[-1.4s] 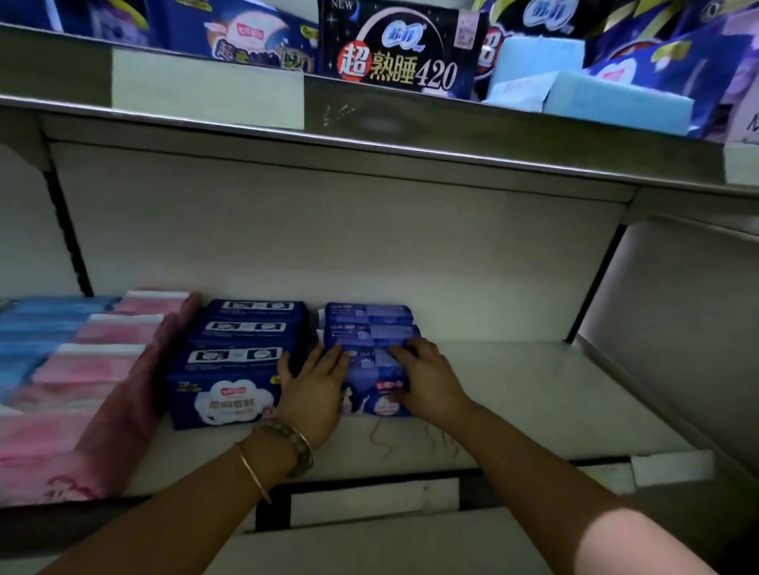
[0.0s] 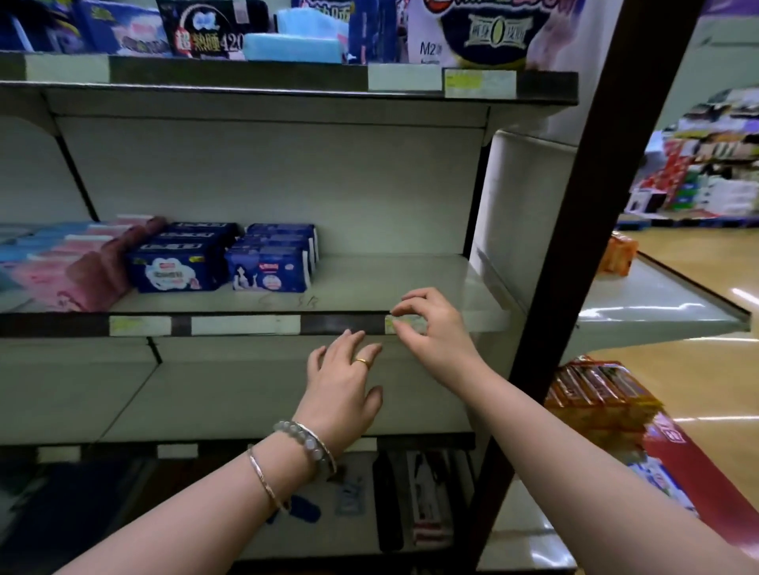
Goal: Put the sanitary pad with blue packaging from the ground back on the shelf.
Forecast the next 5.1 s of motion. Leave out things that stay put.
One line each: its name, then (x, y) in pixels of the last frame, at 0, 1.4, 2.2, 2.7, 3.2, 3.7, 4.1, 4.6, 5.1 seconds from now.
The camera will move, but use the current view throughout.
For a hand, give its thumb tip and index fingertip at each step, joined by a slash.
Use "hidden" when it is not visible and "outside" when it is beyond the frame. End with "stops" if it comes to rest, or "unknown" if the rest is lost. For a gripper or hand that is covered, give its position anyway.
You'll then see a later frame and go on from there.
blue sanitary pad pack: hidden outside outside outside outside (344, 535) (325, 451) (296, 343) (352, 274)
left hand: (386, 374)/(381, 326) outside/(326, 563) outside outside outside (320, 553)/(306, 518) (300, 469)/(290, 434) (286, 362)/(272, 320) (313, 286)/(300, 252)
right hand: (394, 320)/(392, 314) (366, 530)/(361, 528) outside outside outside (368, 538)/(361, 496) (363, 463)/(359, 412) (348, 369)/(344, 308) (368, 291)/(371, 252)

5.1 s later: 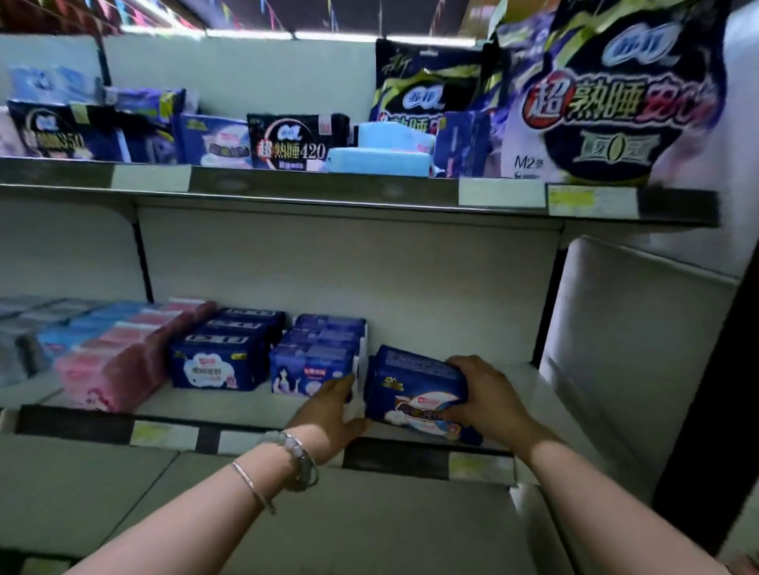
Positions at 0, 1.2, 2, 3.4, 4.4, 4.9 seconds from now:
blue sanitary pad pack: (421, 397) (421, 350) (413, 344) (415, 331) stops
left hand: (372, 409)/(359, 362) (341, 386)/(342, 337) (342, 384)/(342, 333) outside outside outside
right hand: (436, 416)/(439, 364) (409, 352)/(405, 317) (403, 344)/(401, 312) outside outside outside

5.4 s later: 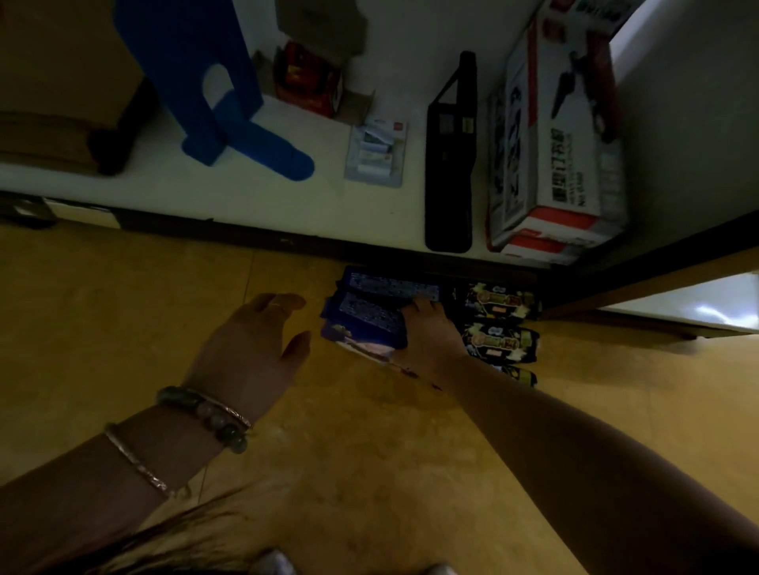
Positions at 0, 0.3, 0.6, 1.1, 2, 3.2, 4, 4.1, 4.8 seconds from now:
blue sanitary pad pack: (382, 336) (405, 338) hidden hidden hidden hidden hidden hidden hidden
left hand: (307, 322)/(302, 283) (305, 351)/(271, 258) unknown
right hand: (389, 350)/(402, 305) (435, 368)/(441, 288) unknown

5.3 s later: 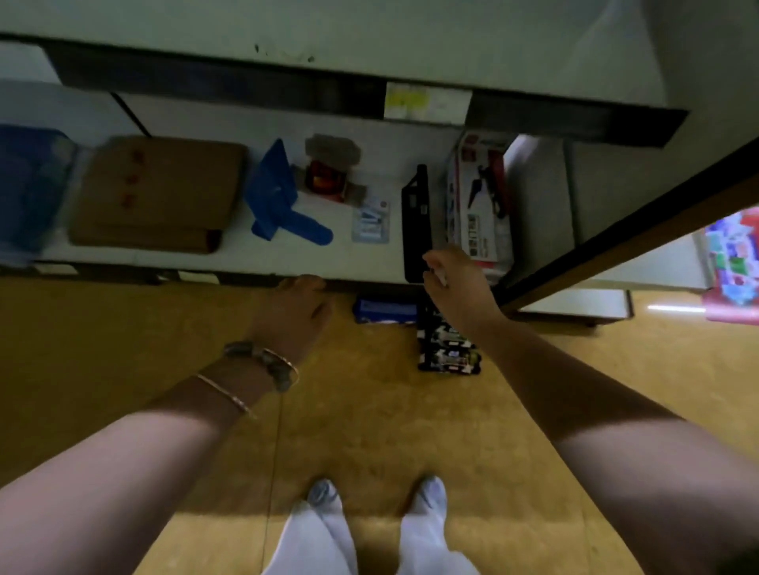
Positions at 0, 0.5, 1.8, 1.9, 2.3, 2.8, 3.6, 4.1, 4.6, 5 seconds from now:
blue sanitary pad pack: (387, 312) (387, 312) (398, 286) (405, 272) (479, 178) hidden hidden hidden hidden hidden
left hand: (337, 292)/(324, 275) (336, 332)/(332, 319) (369, 314)/(333, 254) (387, 302)/(339, 234) (422, 212)/(343, 90) unknown
right hand: (427, 270)/(421, 257) (387, 322)/(393, 293) (422, 298)/(421, 270) (434, 285)/(431, 253) (559, 183)/(531, 55) unknown

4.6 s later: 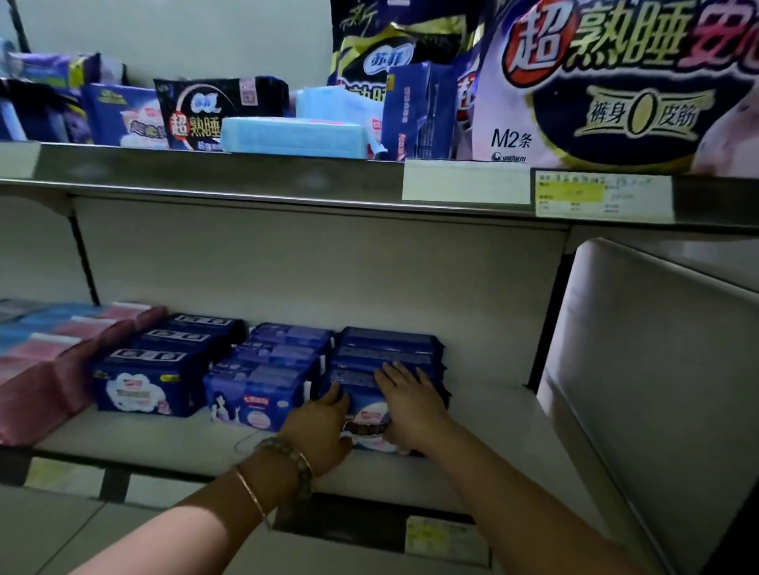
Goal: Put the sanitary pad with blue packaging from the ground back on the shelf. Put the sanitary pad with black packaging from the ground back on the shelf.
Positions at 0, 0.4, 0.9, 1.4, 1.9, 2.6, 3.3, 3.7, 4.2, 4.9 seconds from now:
left hand: (357, 430)/(354, 379) (348, 446)/(349, 377) (324, 571)/(334, 486) outside outside outside outside outside outside outside
right hand: (383, 424)/(375, 359) (371, 418)/(383, 347) (382, 447)/(392, 410) outside outside outside outside outside outside outside

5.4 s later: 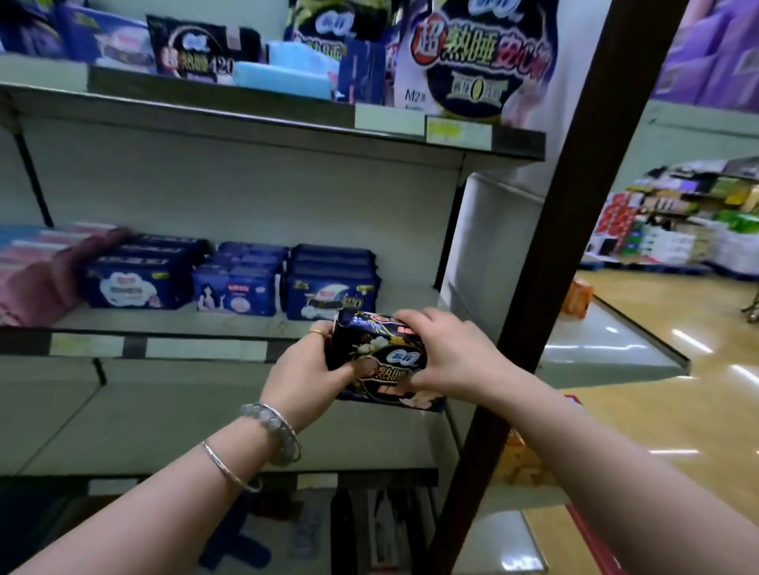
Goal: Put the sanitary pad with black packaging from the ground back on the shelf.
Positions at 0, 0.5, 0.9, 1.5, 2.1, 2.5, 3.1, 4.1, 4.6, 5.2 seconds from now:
black sanitary pad pack: (387, 360) (416, 308) (412, 290) (408, 274) (406, 271) (405, 272) (405, 272) hidden hidden hidden
left hand: (374, 359)/(352, 330) (344, 285)/(335, 266) (349, 284)/(338, 253) (356, 273)/(345, 256) (354, 271)/(343, 256) (383, 272)/(368, 260) (420, 401)/(399, 379) outside/(361, 572) outside outside
right hand: (397, 378)/(389, 306) (413, 309)/(417, 281) (414, 314)/(418, 291) (412, 277)/(411, 261) (403, 280)/(413, 249) (395, 238)/(399, 227) (419, 338)/(411, 332) (410, 557)/(405, 557) outside outside

